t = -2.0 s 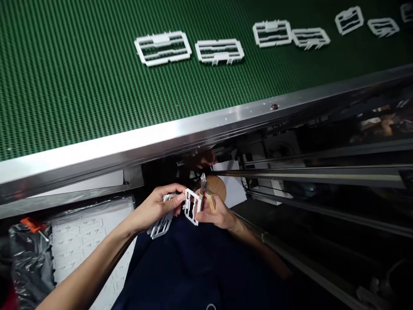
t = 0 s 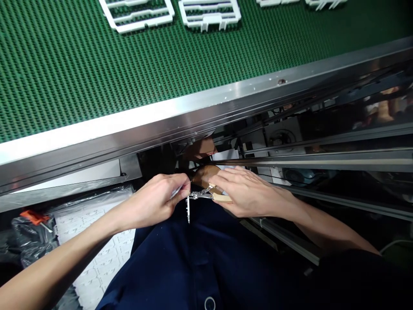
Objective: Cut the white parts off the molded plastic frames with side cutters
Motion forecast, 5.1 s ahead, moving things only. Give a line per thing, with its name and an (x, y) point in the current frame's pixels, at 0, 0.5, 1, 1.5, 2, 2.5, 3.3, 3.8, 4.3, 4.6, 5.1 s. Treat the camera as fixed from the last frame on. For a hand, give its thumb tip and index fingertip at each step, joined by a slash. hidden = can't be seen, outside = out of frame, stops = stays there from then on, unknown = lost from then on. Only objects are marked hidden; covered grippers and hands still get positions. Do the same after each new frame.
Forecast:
side cutters with tan handles: (208, 195) (207, 194) (213, 184) (216, 176) (223, 173) (211, 188) (209, 193) (207, 181) (194, 187) (193, 188) (208, 175)
stack of white plastic frames: (176, 190) (177, 191) (174, 190) (159, 195) (160, 197) (158, 207) (158, 207) (159, 207) (162, 212) (161, 211) (163, 189)
white plastic frame: (188, 208) (190, 208) (188, 205) (180, 193) (180, 195) (176, 210) (175, 211) (178, 209) (180, 214) (180, 212) (181, 180)
left hand: (179, 194)/(181, 200) (184, 194)/(182, 200) (194, 200)/(193, 193) (173, 178)/(188, 171) (173, 178)/(189, 173) (171, 192)/(192, 187) (173, 197)/(193, 189) (177, 191)/(196, 188) (187, 193)/(198, 203) (189, 191)/(198, 199) (176, 163)/(190, 161)
right hand: (216, 198)/(215, 190) (221, 193)/(216, 186) (219, 190)/(226, 190) (209, 185)/(212, 183) (213, 183)/(214, 179) (217, 190)/(214, 185) (216, 194)/(217, 193) (213, 187)/(215, 188) (199, 195)/(202, 195) (201, 194)/(204, 192) (194, 189)/(199, 186)

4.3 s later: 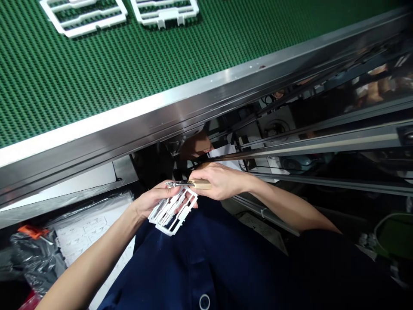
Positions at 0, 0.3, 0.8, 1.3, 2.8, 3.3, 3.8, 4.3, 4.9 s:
side cutters with tan handles: (188, 183) (188, 185) (202, 170) (221, 163) (225, 166) (213, 175) (241, 150) (232, 158) (210, 168)
stack of white plastic frames: (158, 211) (158, 210) (158, 188) (167, 177) hidden hidden (160, 169) (156, 190) (162, 172)
white plastic frame: (177, 211) (177, 209) (175, 177) (196, 164) hidden hidden hidden hidden hidden
white plastic frame: (84, 14) (84, 14) (84, 14) (84, 14) (84, 14) (67, 11) (195, 183) (200, 176) (190, 184)
left hand: (181, 189)/(194, 199) (184, 187)/(194, 195) (168, 160)/(182, 158) (153, 145)/(181, 153) unknown
right hand: (194, 190)/(198, 190) (196, 189)/(199, 187) (189, 185)/(194, 182) (205, 175)/(210, 172) (212, 168)/(212, 166) (203, 178)/(203, 172) (220, 169)/(221, 163) (214, 168)/(220, 165) (198, 180)/(201, 178)

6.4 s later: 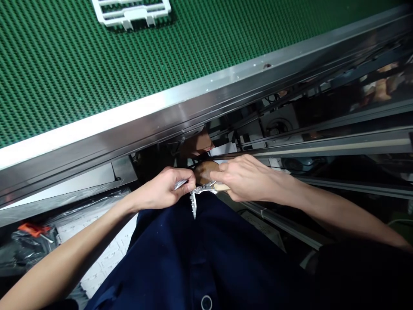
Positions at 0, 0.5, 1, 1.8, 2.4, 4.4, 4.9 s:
side cutters with tan handles: (210, 187) (202, 184) (208, 175) (207, 180) (206, 180) (242, 163) (253, 170)
stack of white plastic frames: (181, 183) (171, 186) (166, 193) (162, 200) (162, 199) (204, 172) (182, 177)
white plastic frame: (194, 204) (190, 199) (186, 187) (177, 197) (176, 197) (227, 156) (225, 162)
left hand: (192, 187)/(190, 192) (193, 179)/(189, 183) (176, 181)/(191, 166) (172, 184)/(190, 178) (173, 185)/(191, 179) (217, 143)/(217, 135) (174, 141)/(199, 147)
right hand: (233, 180)/(222, 180) (194, 198)/(198, 189) (192, 187)/(200, 184) (212, 183)/(208, 176) (213, 182)/(210, 177) (233, 175)/(240, 172) (236, 178)/(242, 173)

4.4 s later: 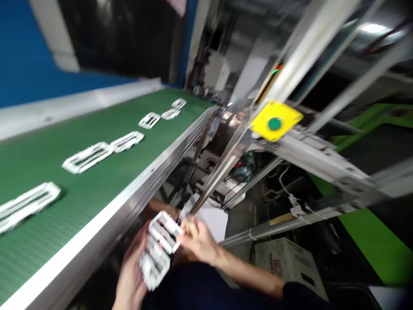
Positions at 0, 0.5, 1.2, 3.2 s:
side cutters with tan handles: (188, 222) (196, 222) (146, 285) outside
stack of white plastic frames: (154, 265) (134, 293) outside hidden
left hand: (150, 231)/(150, 222) (110, 263)/(138, 246) outside outside
right hand: (176, 245)/(182, 236) (180, 244)/(183, 235) outside unknown

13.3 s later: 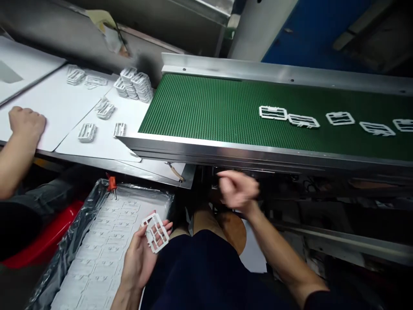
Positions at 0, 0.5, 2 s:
side cutters with tan handles: (174, 171) (175, 167) (222, 213)
white plastic frame: (156, 232) (167, 223) (200, 216)
left hand: (152, 221)/(156, 208) (159, 217)/(164, 206) (191, 204)/(193, 202)
right hand: (224, 176)/(216, 168) (174, 183)/(176, 161) (209, 225)/(215, 216)

